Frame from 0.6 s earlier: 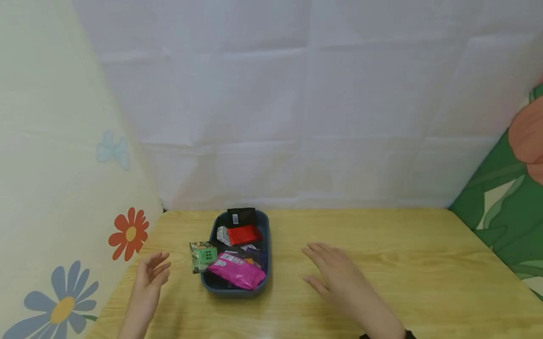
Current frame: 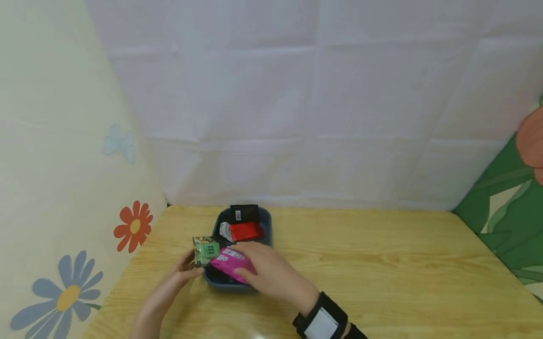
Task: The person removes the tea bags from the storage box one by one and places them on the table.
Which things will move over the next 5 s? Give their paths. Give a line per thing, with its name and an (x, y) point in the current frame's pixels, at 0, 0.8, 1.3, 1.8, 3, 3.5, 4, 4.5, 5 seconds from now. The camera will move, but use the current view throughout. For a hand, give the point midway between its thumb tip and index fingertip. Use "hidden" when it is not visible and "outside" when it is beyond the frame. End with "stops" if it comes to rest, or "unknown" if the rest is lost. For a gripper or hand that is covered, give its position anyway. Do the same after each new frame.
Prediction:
pink tea packet: (232, 265) (229, 264) (234, 268) (256, 236) (291, 221) (291, 224) (288, 223) (294, 221) (294, 221)
left hand: (210, 258) (217, 261) (222, 262) stops
right hand: (245, 259) (240, 268) (246, 271) (272, 242) (306, 225) (308, 226) (301, 221) (262, 235) (243, 263)

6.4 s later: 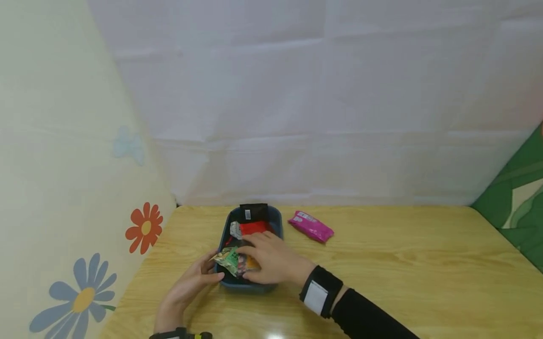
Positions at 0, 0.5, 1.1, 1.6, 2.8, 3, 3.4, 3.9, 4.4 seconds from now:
black tea sachet with orange label: (249, 264) (258, 256) (287, 245) (307, 240) (345, 236) (349, 233) (349, 234) (350, 235) (346, 232)
right hand: (251, 265) (260, 257) (288, 246) (308, 239) (350, 235) (353, 232) (356, 232) (355, 234) (350, 227)

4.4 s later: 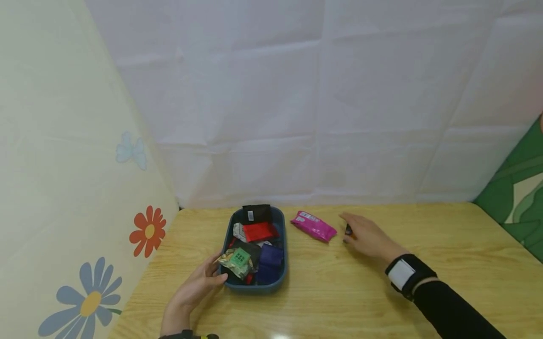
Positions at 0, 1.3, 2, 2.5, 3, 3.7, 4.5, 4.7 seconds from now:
black tea sachet with orange label: (349, 231) (360, 235) stops
black tea sachet with green label: (238, 260) (238, 260) (234, 260) (232, 259) (230, 251) (259, 228) (317, 212) (331, 210)
right hand: (353, 226) (256, 251) (249, 263) (247, 260) (244, 252) (272, 230) (333, 215) (346, 212)

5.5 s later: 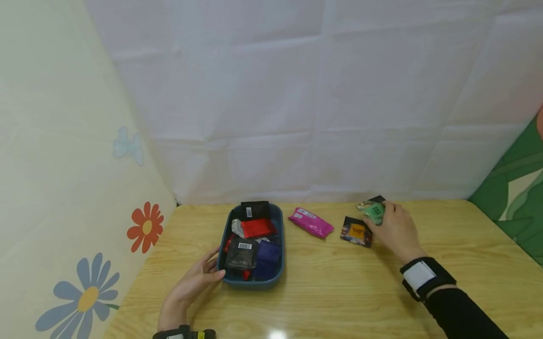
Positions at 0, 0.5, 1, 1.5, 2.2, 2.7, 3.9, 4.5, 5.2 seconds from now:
black tea sachet with green label: (373, 211) (388, 220) (388, 224) (386, 224) (398, 226) stops
right hand: (388, 213) (404, 225) (406, 228) (404, 225) (374, 212) (340, 214) (269, 248) stops

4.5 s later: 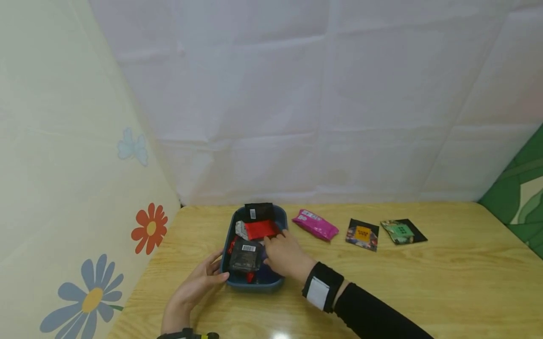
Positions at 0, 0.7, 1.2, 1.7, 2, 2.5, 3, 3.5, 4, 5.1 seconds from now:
navy blue tea packet: (267, 269) (267, 269) (270, 267) (272, 260) (274, 249) (282, 238) (298, 225) (327, 218) (357, 215) (421, 219)
right hand: (276, 252) (274, 253) (273, 250) (277, 239) (283, 231) (296, 222) (316, 214) (347, 208) (377, 206) (451, 219)

